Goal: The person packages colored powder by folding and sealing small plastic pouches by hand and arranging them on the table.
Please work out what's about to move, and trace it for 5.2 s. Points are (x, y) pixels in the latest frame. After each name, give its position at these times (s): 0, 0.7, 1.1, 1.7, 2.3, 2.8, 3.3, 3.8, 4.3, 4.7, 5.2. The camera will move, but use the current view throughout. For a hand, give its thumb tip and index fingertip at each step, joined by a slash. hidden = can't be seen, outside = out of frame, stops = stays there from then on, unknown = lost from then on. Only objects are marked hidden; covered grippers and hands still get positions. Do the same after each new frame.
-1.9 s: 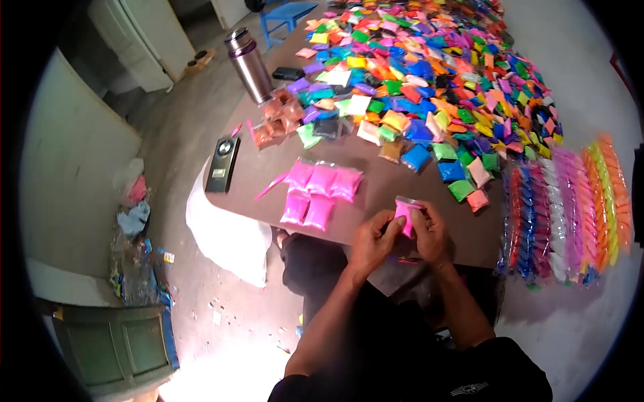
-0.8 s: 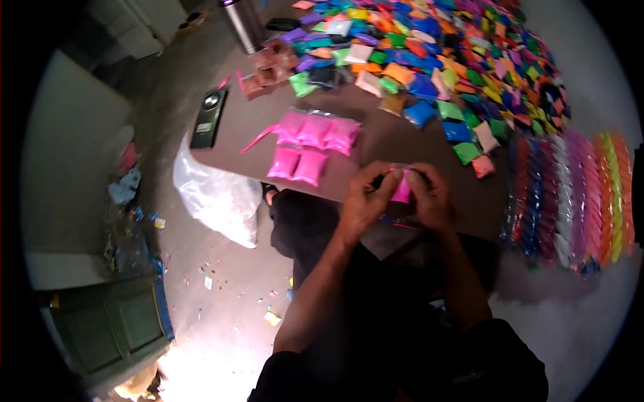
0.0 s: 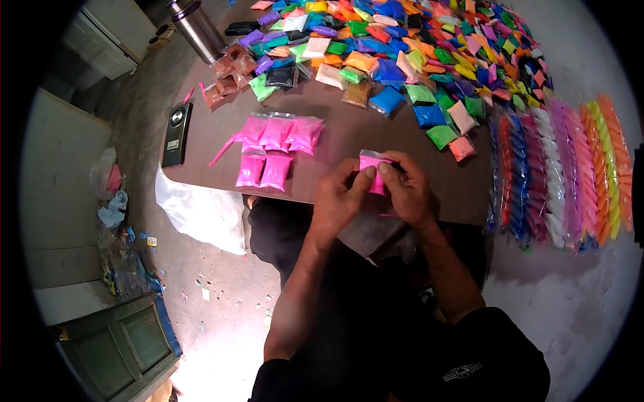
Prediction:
thin pink plastic tool: (222, 151) (222, 151) (222, 151) (222, 151) (222, 151) (222, 151) (222, 151) (222, 151) (222, 151) (227, 147) (210, 144)
left hand: (372, 172)/(371, 169) (371, 172)/(369, 165) (373, 175)/(373, 165) (373, 177)/(373, 164) (374, 175)/(372, 167) (371, 172)/(372, 169) (368, 168)/(371, 169) (371, 169)/(369, 173) (372, 170)/(363, 167) (230, 154)/(222, 146) (207, 149)/(208, 149)

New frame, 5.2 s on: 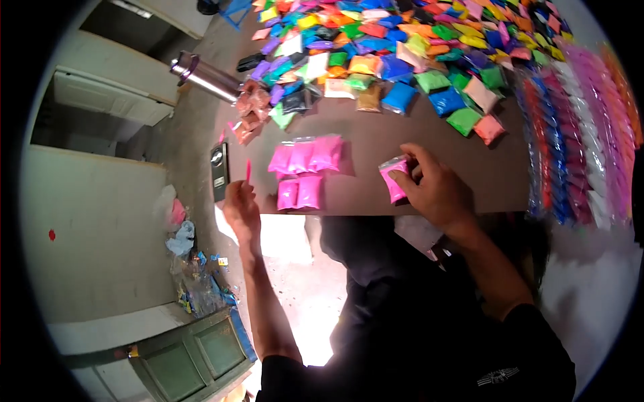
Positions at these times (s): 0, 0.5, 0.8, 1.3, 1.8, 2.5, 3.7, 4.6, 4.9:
pink powder pouch: (395, 179) (420, 179) (421, 178) (423, 182) (426, 181) (420, 182) (434, 182) (439, 182) (443, 181)
thin pink plastic tool: (248, 177) (411, 187) (403, 169) (407, 168) (427, 166) (392, 169) (425, 189) (439, 182) (444, 179)
left hand: (245, 183)/(247, 182) (402, 195)/(404, 191) (395, 174)/(392, 175) (409, 179)/(406, 176) (416, 167)/(412, 167) (386, 177)/(380, 180) (422, 197)/(418, 197) (424, 171)/(418, 172) (437, 184)/(431, 186)
right hand: (395, 174)/(405, 153) (431, 204)/(433, 189) (434, 200)/(430, 188) (436, 201)/(431, 194) (436, 201)/(430, 194) (433, 201)/(430, 196) (446, 194)/(447, 183) (449, 193)/(452, 190) (448, 193)/(451, 191)

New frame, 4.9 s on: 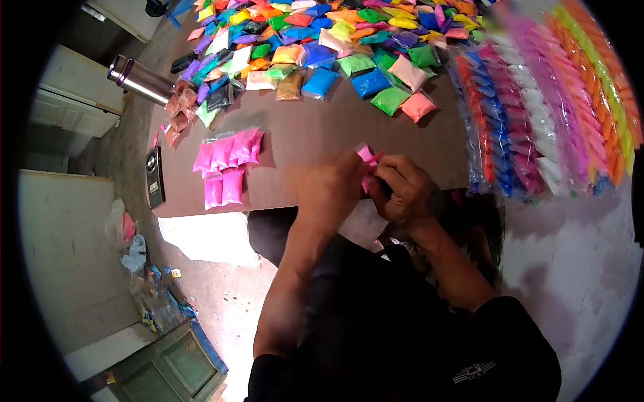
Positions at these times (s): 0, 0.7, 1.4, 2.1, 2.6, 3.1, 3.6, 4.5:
pink powder pouch: (366, 163) (360, 166) (361, 165) (355, 165) (356, 165) (359, 167) (351, 169) (285, 192)
thin pink plastic tool: (368, 161) (337, 157) (353, 179) (351, 174) (358, 169) (355, 159) (200, 193) (174, 170)
left hand: (359, 166)/(353, 168) (330, 165)/(324, 167) (345, 185)/(341, 189) (346, 181)/(343, 179) (345, 171)/(343, 174) (346, 165)/(340, 169) (198, 204)/(205, 207) (172, 176)/(175, 176)
right hand: (373, 175)/(376, 172) (371, 173)/(368, 160) (375, 167)/(369, 160) (366, 183)/(368, 172) (370, 180)/(368, 173) (370, 180)/(369, 175) (368, 183)/(360, 171) (285, 212)/(273, 194)

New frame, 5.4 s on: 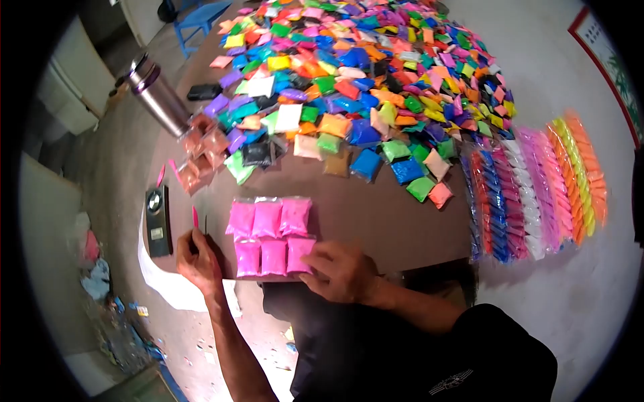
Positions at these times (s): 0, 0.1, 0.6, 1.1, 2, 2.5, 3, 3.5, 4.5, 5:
purple-pink powder pouch: hidden hidden hidden hidden hidden (279, 36) (288, 33) (316, 101) (333, 166) (347, 117)
right hand: (307, 275)/(308, 262) (310, 273)/(313, 263) (327, 266)/(329, 262) (322, 264)/(324, 263) (322, 105)/(321, 99) (272, 48)/(272, 38) (296, 27)/(299, 30) (325, 91)/(320, 97) (350, 159)/(345, 158) (366, 113)/(362, 117)

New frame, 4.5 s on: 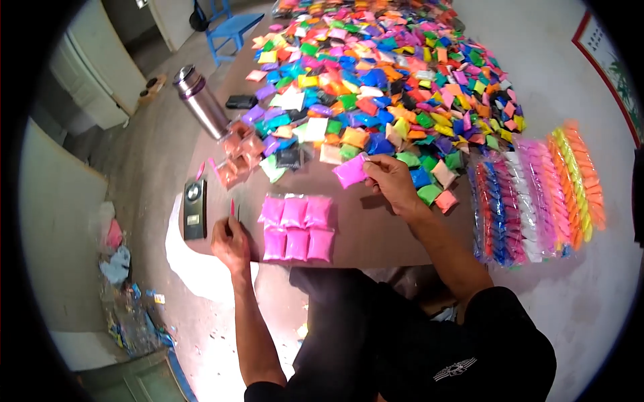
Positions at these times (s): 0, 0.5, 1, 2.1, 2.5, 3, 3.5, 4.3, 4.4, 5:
thin pink plastic tool: (232, 212) (233, 212) (232, 213) (231, 216) (234, 215) (235, 220) (240, 213) (244, 223) stops
purple-pink powder pouch: (351, 171) (365, 131) (350, 87) (341, 103) stops
pink powder pouch: hidden hidden hidden (339, 46) (338, 48) (342, 41) (377, 99) (368, 273) (362, 286) (345, 311)
left hand: (230, 218)/(232, 220) (232, 216)/(233, 221) (231, 216)/(231, 221) (230, 218)/(232, 224) (237, 213)/(235, 224) (234, 217)/(232, 229) (240, 215)/(238, 219) (360, 283)/(359, 281) (356, 295)/(355, 293) (342, 311)/(345, 312)
right hand: (365, 165)/(361, 165) (380, 128)/(377, 131) (363, 85)/(360, 91) (342, 53)/(344, 54) (332, 53)/(336, 56) (344, 42)/(346, 42) (378, 99)/(377, 86) (372, 278)/(366, 259) (369, 286)/(361, 271) (353, 302)/(349, 298)

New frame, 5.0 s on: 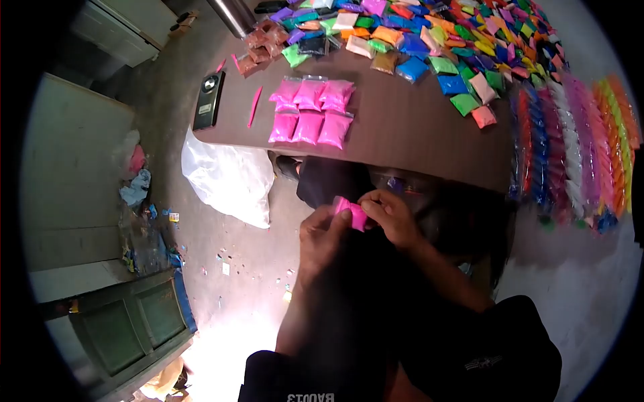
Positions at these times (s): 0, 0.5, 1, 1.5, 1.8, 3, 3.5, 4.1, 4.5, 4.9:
pink powder pouch: (351, 213) (351, 215) (347, 204) (351, 197) (350, 197) (348, 217) (345, 207) stops
left hand: (347, 211)/(350, 216) (339, 205)/(344, 218) (344, 204)/(356, 209) (350, 206)/(357, 225) (348, 204)/(354, 224) (334, 206)/(338, 213) (335, 205)/(338, 209) (342, 205)/(348, 211) (343, 208)/(347, 212) (348, 211)/(347, 210)
right hand: (364, 206)/(359, 202) (352, 202)/(347, 203) (350, 195)/(345, 201) (356, 188)/(350, 202) (350, 192)/(348, 204) (348, 202)/(344, 204) (349, 198)/(347, 203) (350, 203)/(345, 202) stops

